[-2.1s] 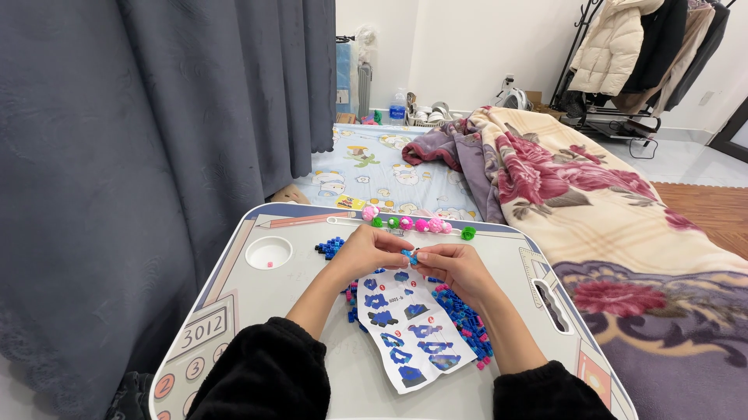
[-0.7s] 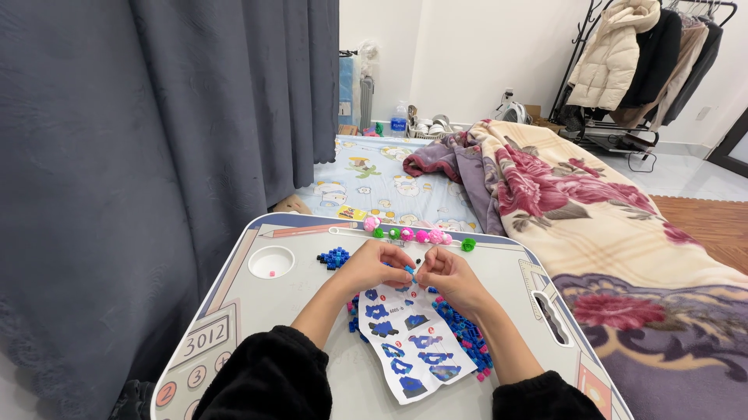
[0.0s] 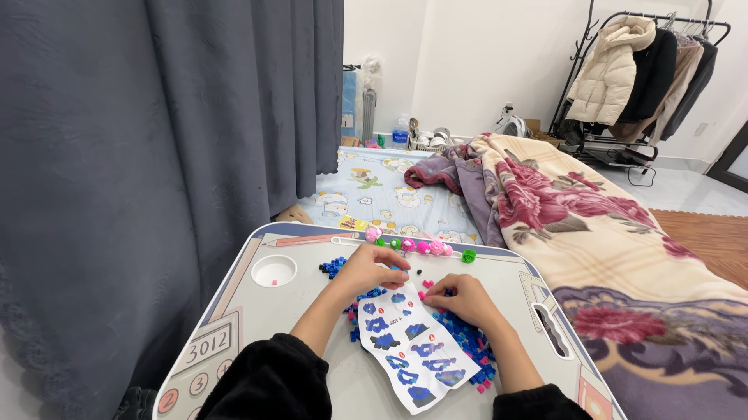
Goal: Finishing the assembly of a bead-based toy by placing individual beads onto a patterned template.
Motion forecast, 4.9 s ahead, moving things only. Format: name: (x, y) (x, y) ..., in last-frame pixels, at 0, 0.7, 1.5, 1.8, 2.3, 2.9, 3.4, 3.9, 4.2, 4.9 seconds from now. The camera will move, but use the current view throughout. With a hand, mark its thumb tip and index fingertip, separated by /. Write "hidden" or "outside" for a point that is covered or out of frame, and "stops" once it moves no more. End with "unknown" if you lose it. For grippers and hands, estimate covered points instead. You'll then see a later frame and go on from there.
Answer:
small blue bead assembly: (400, 271) (408, 297) (400, 284) (396, 268) (407, 276) (415, 274) (415, 272) (414, 272) (414, 276) (396, 273)
left hand: (406, 277)/(407, 268) (406, 310)/(418, 295) (409, 285)/(411, 282) (400, 265)/(403, 260) (410, 284)/(414, 271) (415, 281)/(412, 270) (416, 281)/(411, 273) (415, 282)/(410, 271) (413, 287)/(410, 271) (394, 269)/(399, 268)
right hand: (427, 302)/(430, 296) (440, 310)/(436, 302) (439, 318)/(433, 308) (437, 310)/(437, 304) (431, 285)/(427, 277) (433, 272)/(423, 271) (432, 271)/(422, 270) (429, 271)/(422, 268) (426, 282)/(422, 262) (436, 281)/(432, 277)

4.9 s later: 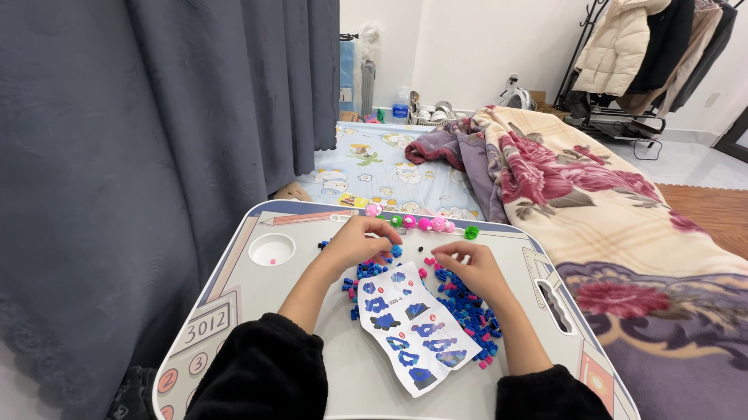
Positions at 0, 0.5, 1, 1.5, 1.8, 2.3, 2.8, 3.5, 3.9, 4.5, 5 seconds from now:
paper instruction sheet: (411, 327) (413, 329) (402, 326) (405, 319) (406, 319) (409, 322) (382, 324) (393, 325) stops
small blue bead assembly: (395, 250) hidden hidden hidden hidden hidden hidden (383, 224) (386, 226) (404, 243) (412, 251)
small blue bead: hidden hidden hidden hidden hidden hidden hidden (442, 252) (417, 286) (421, 254) (416, 244)
left hand: (393, 246)/(399, 245) (384, 289)/(385, 275) (401, 265)/(400, 259) (404, 266)/(406, 255) (405, 267)/(408, 256) (407, 267)/(409, 257) (380, 270)/(381, 265) (382, 218)/(381, 211) (388, 222)/(384, 214) (396, 241)/(402, 232) (408, 247)/(409, 246)
right hand: (436, 258)/(433, 253) (424, 277)/(420, 264) (418, 262)/(418, 272) (428, 254)/(421, 266) (430, 254)/(423, 266) (431, 256)/(423, 266) (439, 269)/(436, 267) (448, 252)/(441, 247) (423, 291)/(416, 286) (430, 262)/(422, 257) (424, 246)/(415, 243)

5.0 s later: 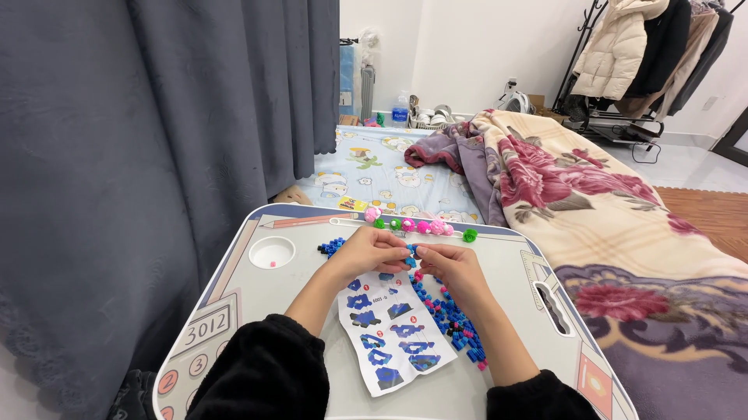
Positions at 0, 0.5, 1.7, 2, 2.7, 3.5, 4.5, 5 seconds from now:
left hand: (407, 252)/(409, 251) (408, 255)/(409, 256) (409, 254)/(410, 254) (409, 255)/(411, 254) (412, 258)/(406, 244) (406, 258)/(409, 244) (407, 268)/(415, 240) (412, 267)/(416, 239)
right hand: (423, 251)/(415, 248) (424, 250)/(414, 250) (426, 251)/(414, 252) (425, 250)/(416, 251) (423, 258)/(417, 251) (436, 252)/(432, 245) (436, 252)/(429, 249) (428, 254)/(418, 256)

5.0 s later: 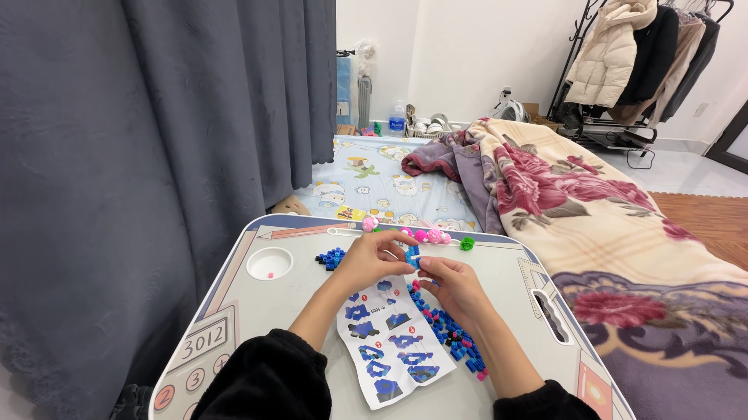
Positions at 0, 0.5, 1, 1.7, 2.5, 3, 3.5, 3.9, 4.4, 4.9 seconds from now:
left hand: (411, 274)/(415, 246) (413, 270)/(417, 245) (415, 270)/(419, 245) (415, 270)/(419, 245) (412, 269)/(417, 243) (405, 275)/(404, 273) (407, 276)/(404, 277) stops
right hand: (427, 261)/(418, 263) (428, 261)/(421, 264) (428, 261)/(422, 265) (426, 261)/(423, 266) (423, 263)/(419, 262) (417, 271)/(415, 271) (415, 271)/(412, 270) (417, 269)/(412, 268) (418, 266)/(411, 267) (424, 267)/(413, 269)

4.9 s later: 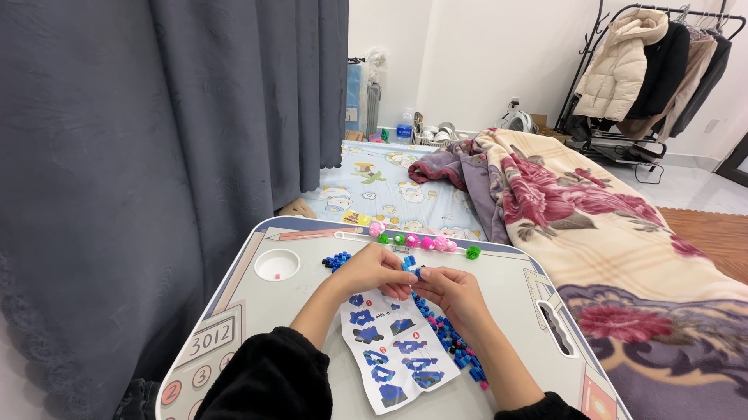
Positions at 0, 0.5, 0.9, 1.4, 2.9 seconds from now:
right hand: (428, 272)/(417, 274) (428, 272)/(418, 276) (426, 273)/(418, 276) (425, 272)/(418, 276) (414, 284)/(413, 283)

